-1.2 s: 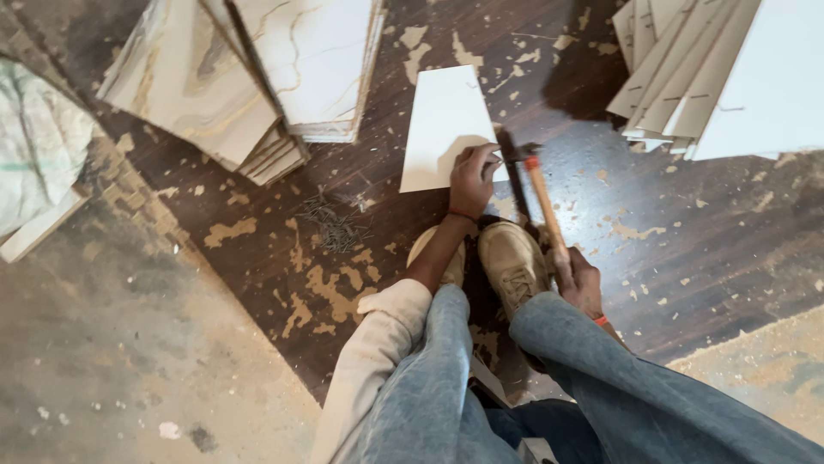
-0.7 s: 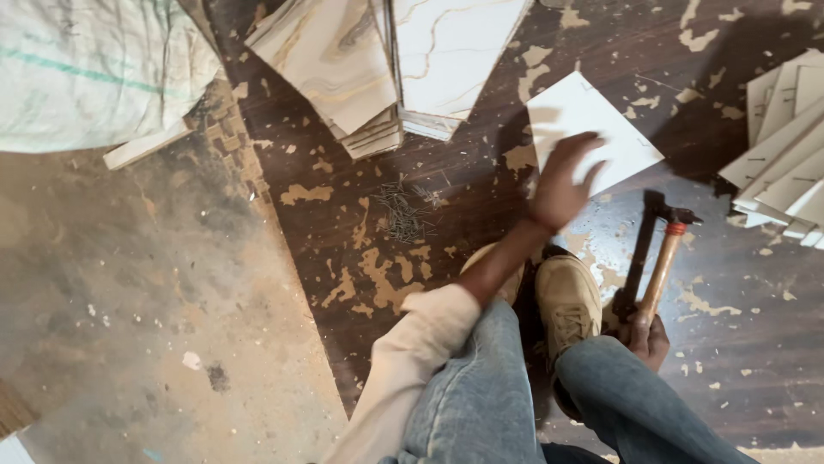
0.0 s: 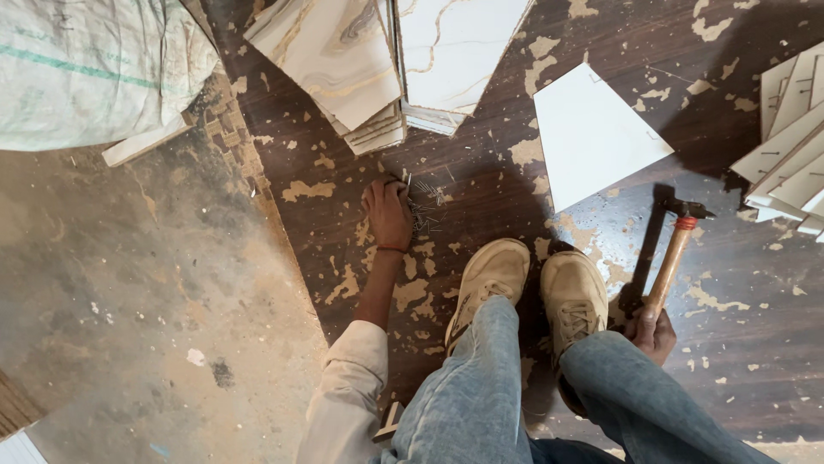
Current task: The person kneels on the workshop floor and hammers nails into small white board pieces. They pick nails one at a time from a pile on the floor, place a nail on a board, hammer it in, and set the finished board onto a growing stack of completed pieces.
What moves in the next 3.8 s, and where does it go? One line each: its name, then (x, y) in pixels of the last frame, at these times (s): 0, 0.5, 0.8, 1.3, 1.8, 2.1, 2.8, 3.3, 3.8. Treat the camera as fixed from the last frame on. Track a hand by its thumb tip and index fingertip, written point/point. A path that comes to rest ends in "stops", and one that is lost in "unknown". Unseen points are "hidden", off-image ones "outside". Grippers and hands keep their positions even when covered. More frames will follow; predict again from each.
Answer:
wooden-handled hammer with red band: (669, 262) (670, 263) (673, 265) (672, 263) (626, 226) (616, 197) (580, 169) (617, 184) (650, 245)
small metal nail: hidden (466, 199) (503, 176) (518, 143) (535, 106) (542, 107) (545, 100) (542, 101) hidden
left hand: (404, 188)/(400, 185) (461, 202)/(467, 189) (501, 181)/(504, 170) (494, 150)/(497, 151) (533, 110)/(537, 99) (541, 109)/(545, 98) (541, 113)/(543, 83) (543, 115)/(540, 91) (438, 197)/(434, 191)
right hand: (652, 302)/(634, 316) (651, 304)/(633, 313) (656, 301)/(635, 320) (654, 301)/(635, 323) (626, 277)/(611, 297) (617, 254)/(602, 272) (586, 225)/(586, 236) (613, 246)/(601, 250) (639, 298)/(624, 309)

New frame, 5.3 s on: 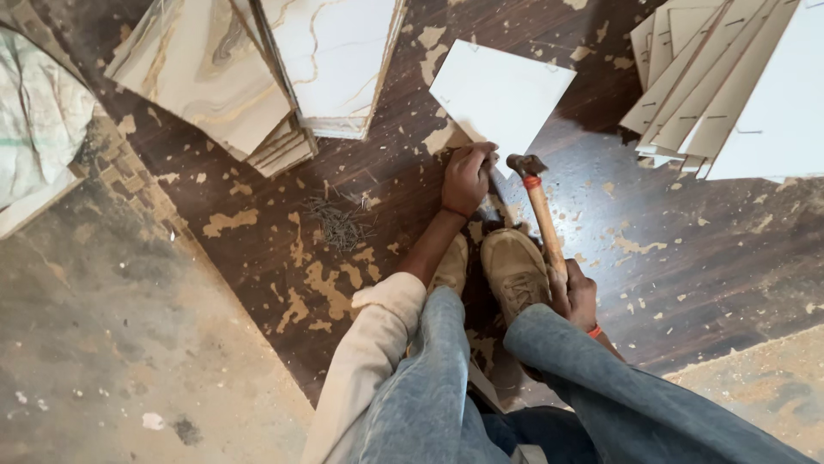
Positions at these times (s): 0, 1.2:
wooden-handled hammer with red band: (545, 224) (596, 228)
left hand: (487, 158)/(495, 146) (454, 100)/(453, 90)
right hand: (551, 263)/(552, 267) (585, 267)/(578, 281)

